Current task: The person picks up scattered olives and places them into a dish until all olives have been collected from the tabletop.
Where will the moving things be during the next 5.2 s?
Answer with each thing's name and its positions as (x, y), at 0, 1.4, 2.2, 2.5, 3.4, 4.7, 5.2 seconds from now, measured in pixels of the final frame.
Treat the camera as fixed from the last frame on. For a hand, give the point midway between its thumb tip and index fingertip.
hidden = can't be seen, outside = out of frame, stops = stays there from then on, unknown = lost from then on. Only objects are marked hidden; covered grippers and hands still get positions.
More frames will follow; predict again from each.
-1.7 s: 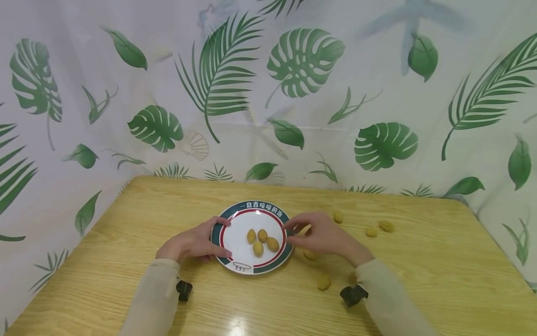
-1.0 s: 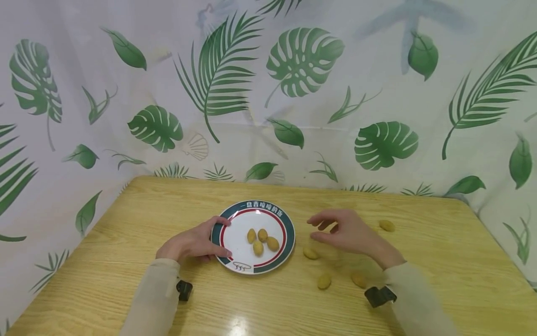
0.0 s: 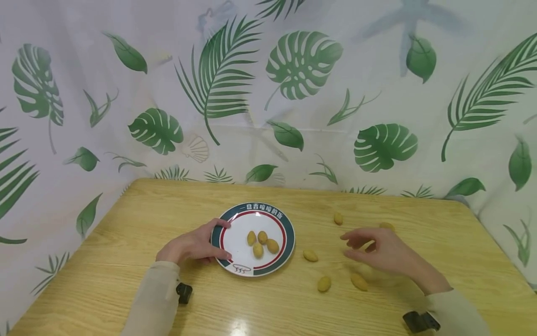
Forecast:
yellow-green olive: (359, 282) (358, 282) (356, 278) (351, 272) (325, 246) (282, 227) (276, 228)
right hand: (346, 239) (358, 271) (355, 269) (350, 262) (327, 240) (287, 223) (280, 225)

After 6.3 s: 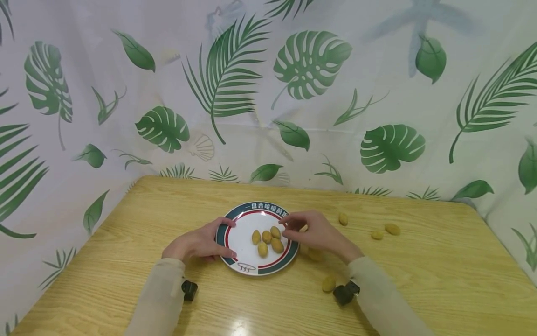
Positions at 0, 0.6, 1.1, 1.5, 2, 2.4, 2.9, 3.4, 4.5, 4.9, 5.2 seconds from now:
yellow-green olive: (329, 284) (329, 284) (329, 284) (329, 284) (329, 284) (329, 284) (325, 284) (325, 284) (321, 261) (312, 245) (302, 237)
right hand: (288, 224) (302, 226) (314, 236) (324, 248) (334, 263) (334, 270) (327, 274) (326, 275) (322, 253) (314, 239) (306, 231)

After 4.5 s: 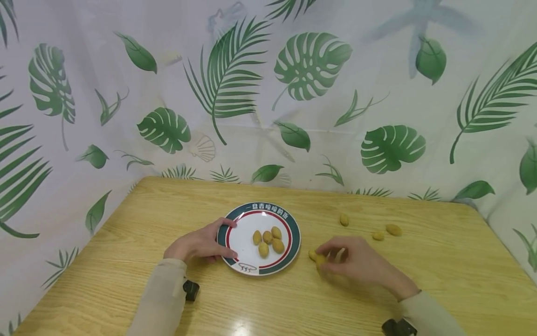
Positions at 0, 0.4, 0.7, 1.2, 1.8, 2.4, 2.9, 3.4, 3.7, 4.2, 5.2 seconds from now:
yellow-green olive: (321, 261) (312, 246) (303, 238) (290, 229) (278, 223) (272, 222) (270, 225) stops
right hand: (323, 254) (315, 239) (307, 232) (295, 225) (283, 218) (277, 218) (275, 221) (278, 221) (285, 220) (295, 222) (313, 239)

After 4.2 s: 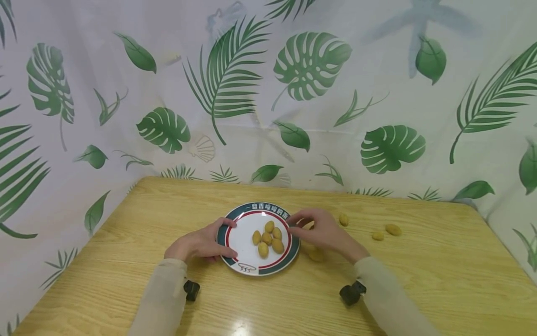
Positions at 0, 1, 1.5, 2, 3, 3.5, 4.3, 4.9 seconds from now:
yellow-green olive: (316, 256) (316, 256) (315, 256) (314, 253) (301, 234) (290, 226) (271, 217) (266, 216)
right hand: (295, 222) (313, 239) (319, 248) (316, 248) (306, 230) (295, 222) (277, 214) (273, 212)

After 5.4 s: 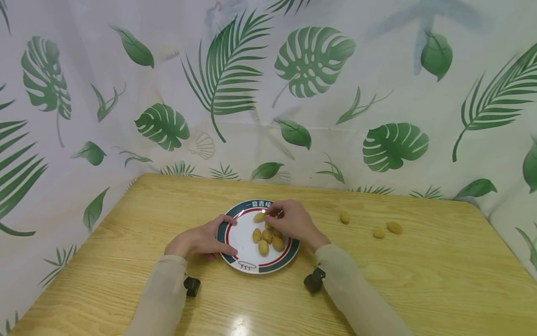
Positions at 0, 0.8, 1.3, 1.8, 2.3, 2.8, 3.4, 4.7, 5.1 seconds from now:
yellow-green olive: (345, 217) (345, 217) (345, 217) hidden hidden hidden hidden (342, 219) (329, 217)
right hand: (273, 214) (285, 214) (298, 213) (315, 213) (331, 210) (339, 208) (344, 210) (340, 215) (330, 213)

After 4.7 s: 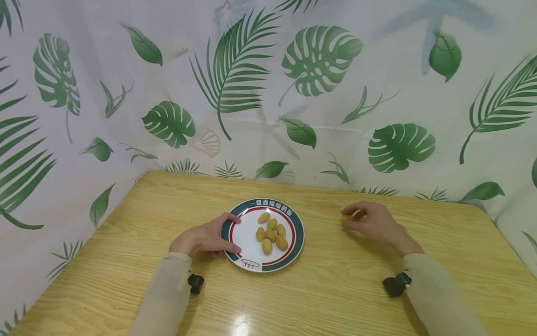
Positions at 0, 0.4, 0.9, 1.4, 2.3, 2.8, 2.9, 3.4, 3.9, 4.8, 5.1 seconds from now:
yellow-green olive: (346, 219) (333, 217) (320, 215) (308, 216) (288, 217) (282, 217) (281, 217) (279, 220) stops
right hand: (344, 215) (334, 213) (321, 212) (310, 213) (292, 214) (287, 214) (286, 214) (283, 216) (288, 214) (308, 213) (317, 212)

